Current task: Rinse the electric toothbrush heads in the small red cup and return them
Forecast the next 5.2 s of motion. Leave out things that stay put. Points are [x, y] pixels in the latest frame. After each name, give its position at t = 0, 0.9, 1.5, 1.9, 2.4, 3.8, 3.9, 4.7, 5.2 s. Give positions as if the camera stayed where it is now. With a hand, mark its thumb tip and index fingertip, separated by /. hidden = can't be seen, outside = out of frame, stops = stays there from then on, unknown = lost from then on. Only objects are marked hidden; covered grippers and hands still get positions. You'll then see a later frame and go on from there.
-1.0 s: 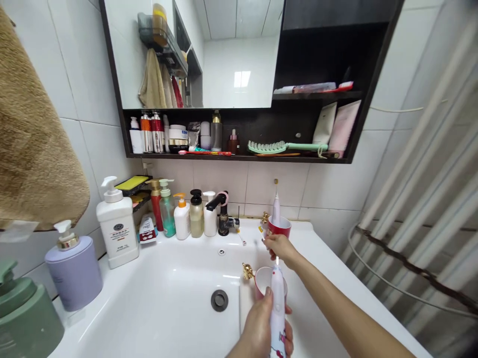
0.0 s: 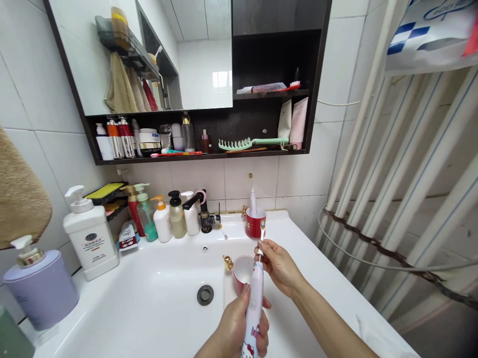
Hello Kitty electric toothbrush handle: [255, 312] [255, 309] [255, 309] [254, 308] [255, 308] [255, 310] [255, 312] [253, 311] [251, 253]
red cup with gold ornament: [243, 275] [243, 275] [243, 275] [243, 275] [243, 275] [243, 275] [243, 275] [243, 275] [252, 286]
white toothbrush head with yellow bristles: [262, 233] [266, 231] [265, 230] [263, 229] [263, 231] [263, 229] [263, 230] [260, 229] [259, 208]
left hand: [248, 282]/[268, 305] [249, 284]/[267, 308] [242, 281]/[265, 304] [240, 281]/[265, 305] [243, 283]/[263, 307] [252, 287]/[263, 306] [253, 287]/[264, 307] [247, 282]/[261, 303] [248, 292]/[249, 276]
right hand: [259, 241]/[260, 248] [263, 238]/[262, 245] [261, 240]/[258, 246] [259, 239]/[257, 248] [260, 239]/[256, 249] [260, 240]/[255, 250] [260, 239]/[256, 250] [257, 244]/[250, 252] [250, 241]/[249, 240]

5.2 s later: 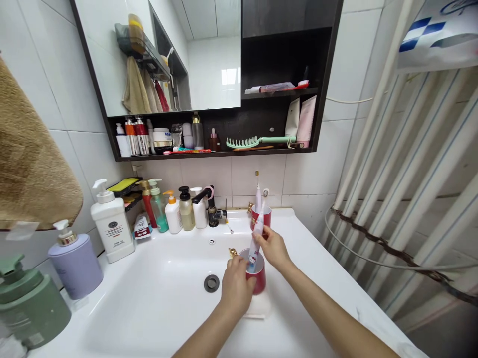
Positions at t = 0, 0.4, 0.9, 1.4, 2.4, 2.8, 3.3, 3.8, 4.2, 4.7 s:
Hello Kitty electric toothbrush handle: [255, 244] [262, 246] [304, 221] [296, 205] [287, 203] stops
pink and blue electric toothbrush handle: [258, 199] [258, 199] [258, 199] [258, 199] [254, 246] [266, 232] [258, 291] [262, 294] stops
red cup with gold ornament: [255, 274] [267, 275] [301, 241] [294, 225] stops
red cup with gold ornament: [261, 218] [261, 218] [261, 218] [260, 217] [263, 276] [264, 279] [252, 264] stops
white toothbrush head with yellow bristles: [264, 203] [258, 215] [306, 188] [296, 182] [285, 181] stops
white toothbrush head with yellow bristles: [258, 179] [258, 179] [258, 179] [258, 179] [251, 213] [284, 182] [268, 228] [272, 230] stops
left hand: [252, 279]/[253, 266] [265, 276]/[270, 276] [300, 240]/[301, 240] [293, 218]/[292, 216] [257, 278]/[263, 273] [256, 278]/[261, 269] [254, 270]/[264, 286] [258, 272]/[268, 289] [260, 273]/[269, 290] [254, 271]/[271, 292]
right hand: [255, 234]/[254, 233] [260, 241]/[258, 242] [301, 212]/[298, 215] [293, 203]/[290, 205] [253, 240]/[251, 238] [271, 214]/[267, 213] [267, 239]/[258, 242] [270, 238]/[266, 246] stops

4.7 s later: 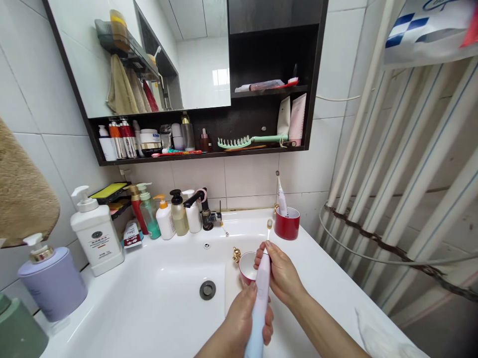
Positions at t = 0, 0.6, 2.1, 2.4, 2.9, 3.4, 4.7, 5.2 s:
pink and blue electric toothbrush handle: [260, 304] [261, 307] [259, 309] [255, 311] [240, 286] [245, 278] [256, 305] [257, 305]
white toothbrush head with yellow bristles: [225, 230] [225, 230] [225, 230] [225, 230] [225, 230] [223, 225] [270, 230] [266, 230]
white toothbrush head with yellow bristles: [269, 232] [271, 231] [275, 231] [292, 230] [232, 224] hidden [232, 227] [232, 227]
left hand: [249, 278]/[268, 300] [252, 280]/[268, 300] [252, 277]/[266, 301] [250, 280]/[259, 300] [229, 262]/[245, 284] [230, 260]/[248, 275] [248, 277]/[265, 297] [249, 277]/[264, 297]
right hand: [266, 241]/[263, 249] [267, 241]/[264, 248] [270, 238]/[268, 245] [285, 232]/[282, 236] [233, 224]/[234, 227] [224, 225]/[225, 226] [264, 237]/[268, 245] [261, 239]/[267, 251]

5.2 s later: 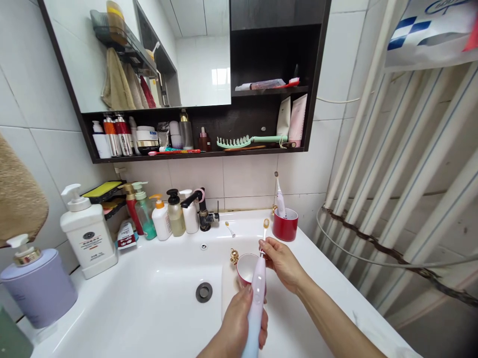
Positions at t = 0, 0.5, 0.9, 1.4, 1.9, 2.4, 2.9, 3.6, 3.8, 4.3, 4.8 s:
pink and blue electric toothbrush handle: [255, 309] [254, 307] [254, 307] [252, 311] [250, 310] [250, 309] [255, 244] [261, 212] [259, 207] [257, 201] [257, 202]
red cup with gold ornament: [246, 271] [246, 271] [246, 271] [246, 271] [246, 271] [246, 271] [254, 283] [263, 234] [263, 226] stops
white toothbrush head with yellow bristles: [265, 232] [262, 231] [260, 233] [260, 231] [256, 229] [257, 230] [269, 191] [262, 183] [260, 183] [256, 180] [256, 180]
left hand: [248, 281]/[263, 301] [246, 281]/[261, 299] [246, 282]/[262, 299] [245, 280]/[259, 298] [245, 277]/[260, 295] [245, 278]/[258, 296] [250, 288]/[248, 271] [263, 235]/[263, 234] [265, 225]/[263, 222] [265, 218]/[263, 211] [275, 202]/[246, 172]
right hand: [260, 241]/[266, 253] [258, 241]/[262, 255] [256, 243]/[261, 257] [255, 243]/[257, 258] [252, 247]/[249, 258] [253, 247]/[250, 256] [255, 235]/[254, 236] [258, 212]/[258, 217] [256, 205]/[257, 210] [257, 203]/[256, 201] [279, 207]/[291, 176]

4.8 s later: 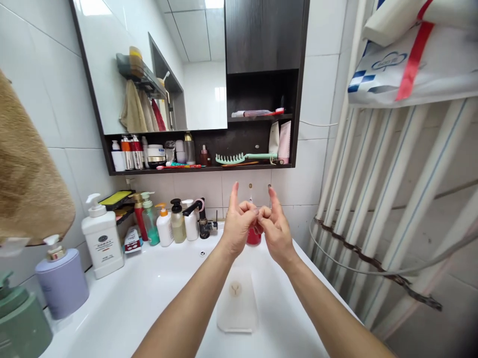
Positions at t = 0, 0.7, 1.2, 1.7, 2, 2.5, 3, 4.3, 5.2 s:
Hello Kitty electric toothbrush handle: [272, 213] [272, 213] [276, 216] [251, 247] [236, 262] [223, 277] hidden [247, 307] [242, 311]
red cup with gold ornament: [280, 232] [280, 232] [280, 239] [258, 281] [239, 290] [236, 282] [234, 277] stops
white toothbrush head with yellow bristles: [269, 192] [269, 192] [271, 194] [247, 217] [233, 227] [215, 218] [242, 242] [254, 241] [255, 242]
left hand: [256, 211]/[235, 186] [226, 231]/[241, 260] [233, 284]/[237, 304] [246, 252]/[244, 247] [237, 251]/[238, 248] [218, 250]/[218, 245] unknown
right hand: [259, 215]/[271, 191] [255, 223]/[255, 243] [279, 235]/[280, 236] [260, 287]/[259, 285] [242, 294]/[240, 291] [236, 292]/[236, 288] [243, 251]/[238, 253] [254, 249]/[250, 254] [254, 249]/[252, 253]

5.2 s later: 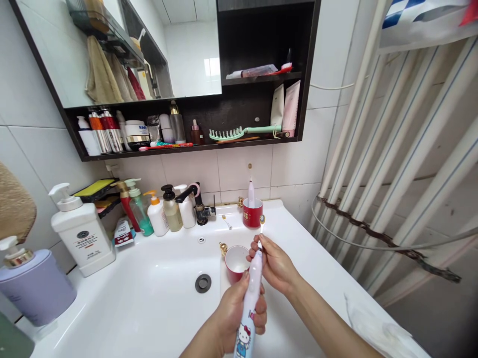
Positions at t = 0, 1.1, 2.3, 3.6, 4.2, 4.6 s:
Hello Kitty electric toothbrush handle: [249, 306] [240, 281] [253, 300] stops
white toothbrush head with yellow bristles: [261, 228] [227, 217] stops
white toothbrush head with yellow bristles: [226, 222] [226, 222] [269, 230] [263, 226] [259, 228] [258, 228]
left hand: [252, 271]/[263, 292] [229, 253]/[243, 270] [249, 270]/[261, 285] [250, 273]/[261, 287] [246, 271]/[261, 285] [246, 271]/[261, 284]
right hand: [259, 235]/[257, 240] [230, 219]/[232, 217] [264, 231]/[265, 238] [260, 234]/[260, 246] [257, 237]/[257, 250] [255, 238]/[256, 253]

